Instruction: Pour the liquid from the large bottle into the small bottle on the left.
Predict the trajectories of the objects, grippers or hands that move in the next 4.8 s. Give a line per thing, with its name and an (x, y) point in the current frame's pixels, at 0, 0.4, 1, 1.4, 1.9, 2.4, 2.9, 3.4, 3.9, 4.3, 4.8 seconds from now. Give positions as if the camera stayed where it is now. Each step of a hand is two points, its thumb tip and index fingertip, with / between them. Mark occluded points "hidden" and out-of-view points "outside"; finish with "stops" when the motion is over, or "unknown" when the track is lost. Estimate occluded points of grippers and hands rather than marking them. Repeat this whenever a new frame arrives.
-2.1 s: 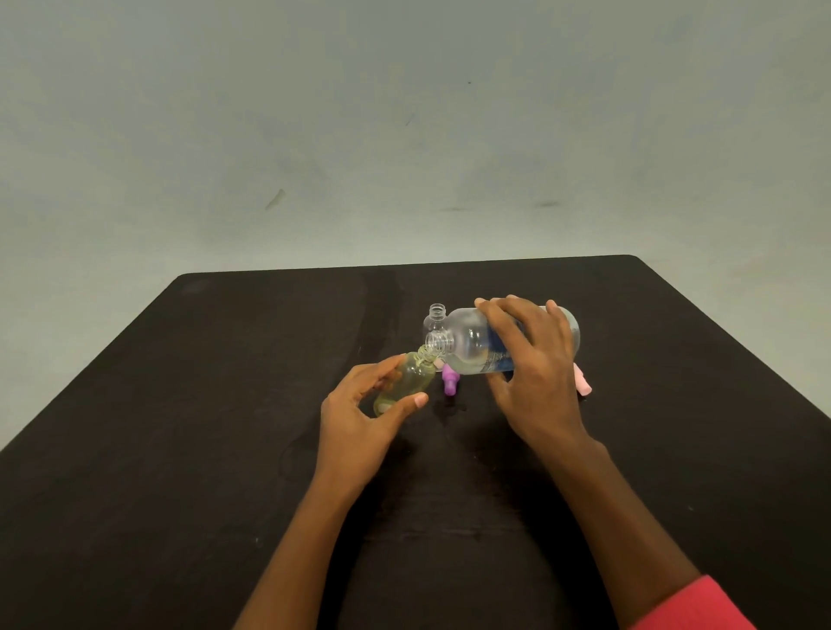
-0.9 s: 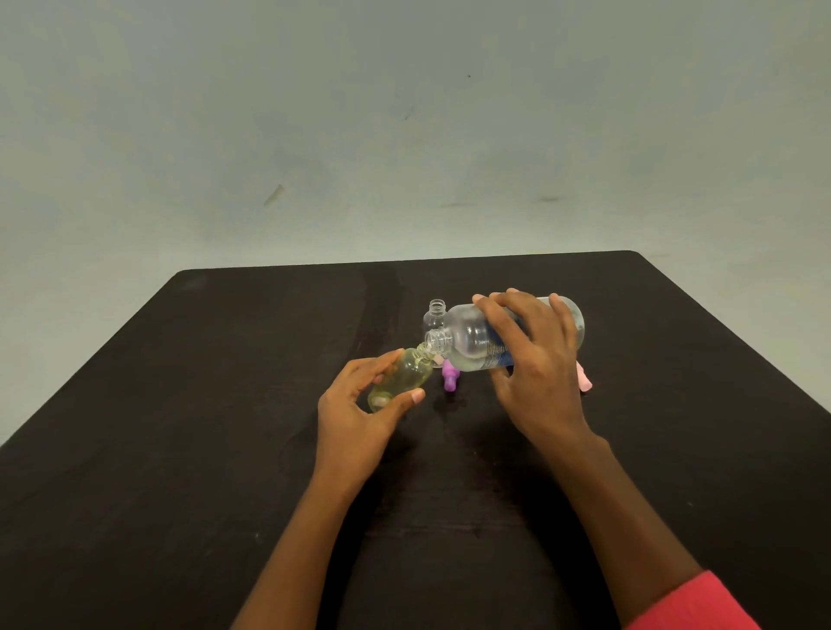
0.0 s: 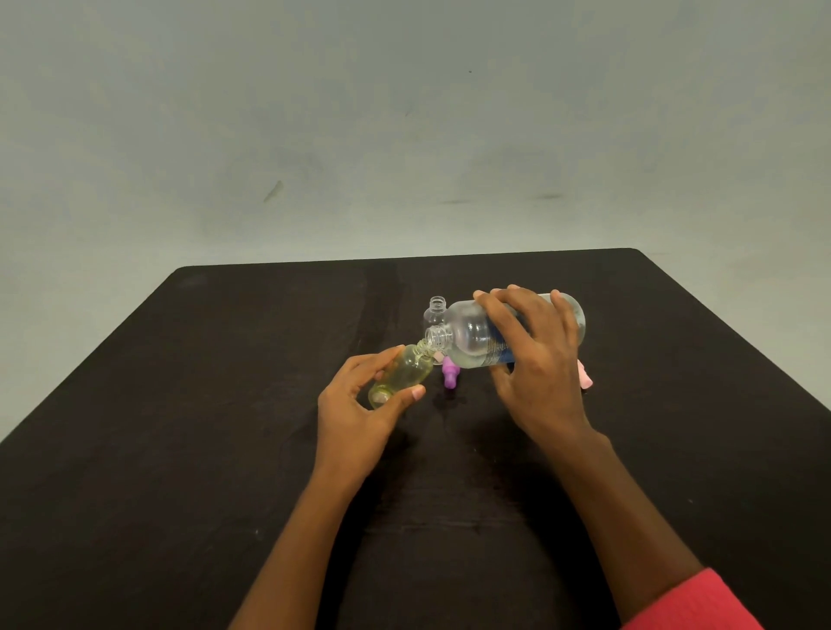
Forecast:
right hand: (501, 352)/(486, 290) (500, 352)/(487, 288) (503, 353)/(486, 288) (502, 353)/(487, 288) (500, 353)/(487, 288) (481, 359)/(486, 292) (491, 355)/(490, 286) (494, 355)/(484, 292) (506, 353)/(484, 291) stops

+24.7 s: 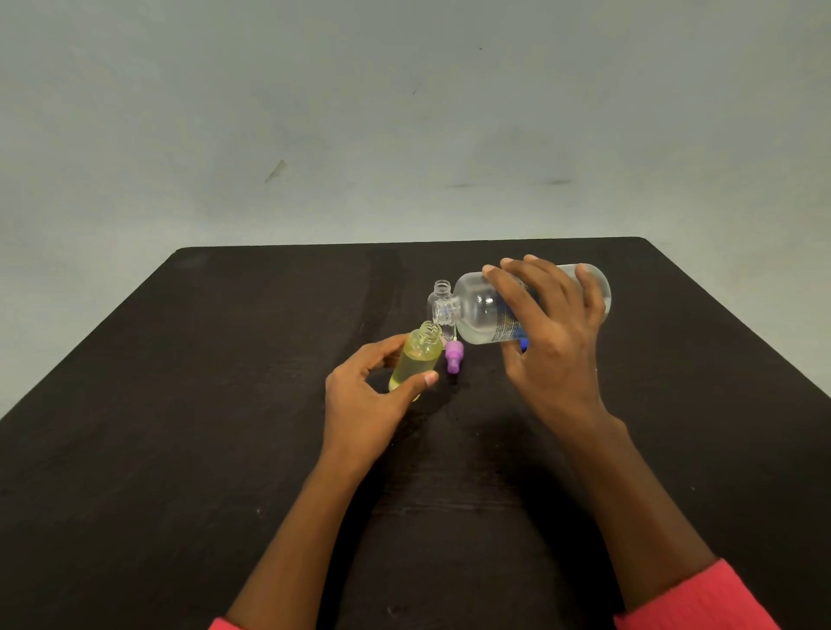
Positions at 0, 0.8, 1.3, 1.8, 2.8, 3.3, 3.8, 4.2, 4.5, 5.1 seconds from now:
small yellow-tinted bottle: (417, 360) (418, 361) (418, 360) (417, 360) (418, 362) (416, 361) (417, 360) (388, 347) (299, 348) (285, 355)
left hand: (434, 377)/(415, 333) (436, 378)/(417, 334) (435, 377)/(417, 332) (435, 376)/(418, 332) (436, 378)/(419, 334) (434, 376)/(417, 335) (433, 375)/(414, 334) (403, 359)/(383, 327) (316, 344)/(289, 336) (307, 351)/(261, 342)
right hand: (521, 330)/(497, 263) (521, 331)/(497, 263) (524, 330)/(497, 263) (520, 330)/(496, 263) (521, 332)/(495, 263) (521, 331)/(494, 263) (508, 337)/(490, 267) (490, 334)/(504, 261) (491, 332)/(515, 259) (497, 328)/(525, 260)

